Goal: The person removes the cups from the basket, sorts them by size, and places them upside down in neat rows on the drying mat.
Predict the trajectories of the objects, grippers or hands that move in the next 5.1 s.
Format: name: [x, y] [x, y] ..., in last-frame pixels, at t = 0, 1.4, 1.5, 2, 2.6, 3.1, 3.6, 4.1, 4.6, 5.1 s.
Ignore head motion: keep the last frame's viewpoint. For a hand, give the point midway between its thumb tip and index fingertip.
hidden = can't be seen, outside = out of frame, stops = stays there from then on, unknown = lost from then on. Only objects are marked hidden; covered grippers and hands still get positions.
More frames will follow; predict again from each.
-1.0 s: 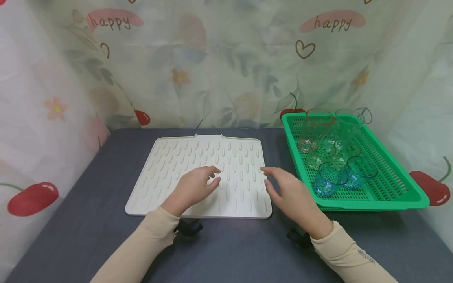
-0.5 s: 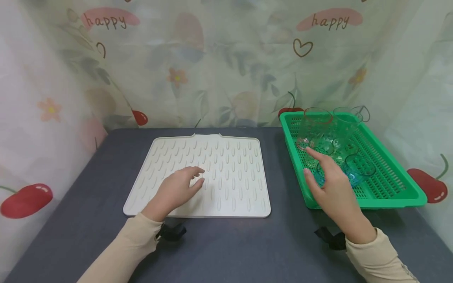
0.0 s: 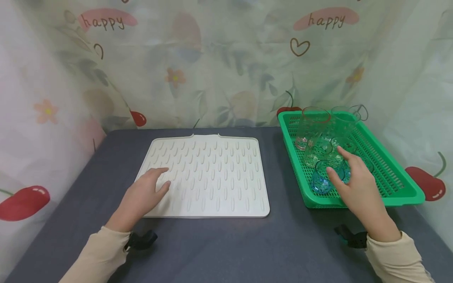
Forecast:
small blue glass cup: [326, 178] [326, 178] [326, 178] [326, 178] [326, 178] [327, 178] [328, 173] [331, 167] [327, 162] [314, 161]
left hand: [171, 175] [149, 194] [149, 195] [149, 197] [150, 197] [150, 197] [149, 197] [149, 197] [149, 197] [162, 182]
right hand: [328, 156] [323, 168] [323, 169] [324, 170] [323, 170] [322, 173] [323, 168] [327, 161] [323, 155] [311, 157]

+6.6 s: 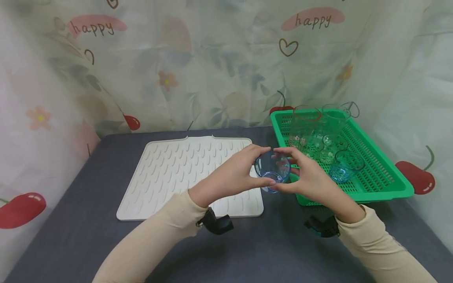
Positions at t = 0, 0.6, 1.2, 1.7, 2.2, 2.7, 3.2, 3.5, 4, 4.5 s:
small blue glass cup: [273, 170] [268, 171] [265, 163] [267, 162] [270, 162] [276, 157] [273, 157] [272, 155] [267, 148] [258, 141]
left hand: [270, 165] [268, 167] [264, 159] [258, 157] [248, 159] [226, 169] [195, 180] [173, 184] [153, 195] [148, 202]
right hand: [271, 166] [267, 168] [268, 171] [272, 168] [276, 163] [282, 158] [280, 157] [278, 154] [273, 146] [265, 138]

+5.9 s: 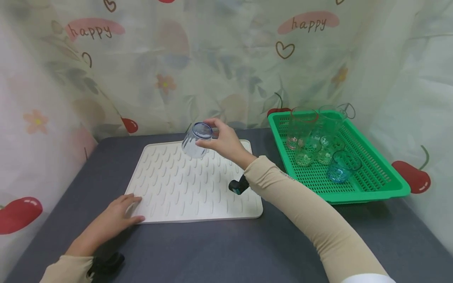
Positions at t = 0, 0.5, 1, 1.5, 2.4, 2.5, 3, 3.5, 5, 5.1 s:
small blue glass cup: [197, 140] [182, 145] [178, 148] [170, 149] [168, 151] stops
right hand: [201, 133] [185, 138] [179, 141] [171, 142] [169, 144] [169, 144] [168, 144] [168, 144] [187, 113] [192, 109]

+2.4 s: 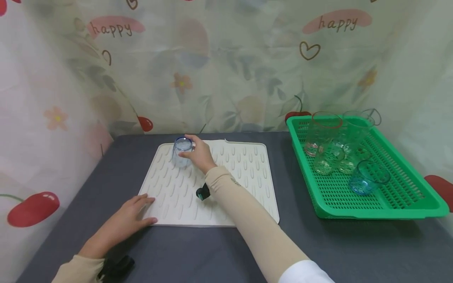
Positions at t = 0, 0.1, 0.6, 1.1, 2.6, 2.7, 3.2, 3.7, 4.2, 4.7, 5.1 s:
right hand: [184, 144] [184, 144] [182, 144] [183, 144] [205, 115] [211, 111] [266, 103] [337, 101] [394, 118] [380, 145] [371, 153]

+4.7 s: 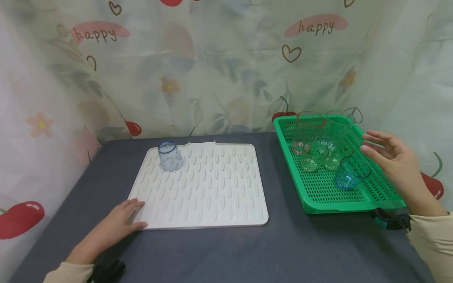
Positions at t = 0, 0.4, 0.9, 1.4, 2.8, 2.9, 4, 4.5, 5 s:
small blue glass cup: [352, 173] [352, 173] [352, 173] [352, 173] [351, 172] [351, 169] [339, 152] [317, 153] [297, 159]
right hand: [359, 141] [351, 149] [350, 156] [349, 161] [347, 163] [348, 162] [340, 145] [317, 146] [297, 153]

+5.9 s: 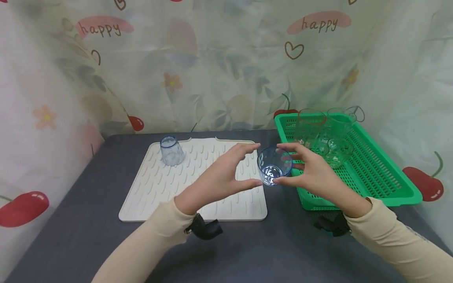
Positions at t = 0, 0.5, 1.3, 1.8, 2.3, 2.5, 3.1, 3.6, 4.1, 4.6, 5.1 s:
left hand: [259, 163] [262, 165] [262, 166] [260, 164] [262, 161] [262, 162] [254, 162] [252, 163] [250, 161] [234, 167] [199, 170]
right hand: [274, 163] [271, 165] [269, 166] [268, 165] [267, 168] [266, 170] [273, 169] [276, 164] [279, 163] [283, 162] [286, 162]

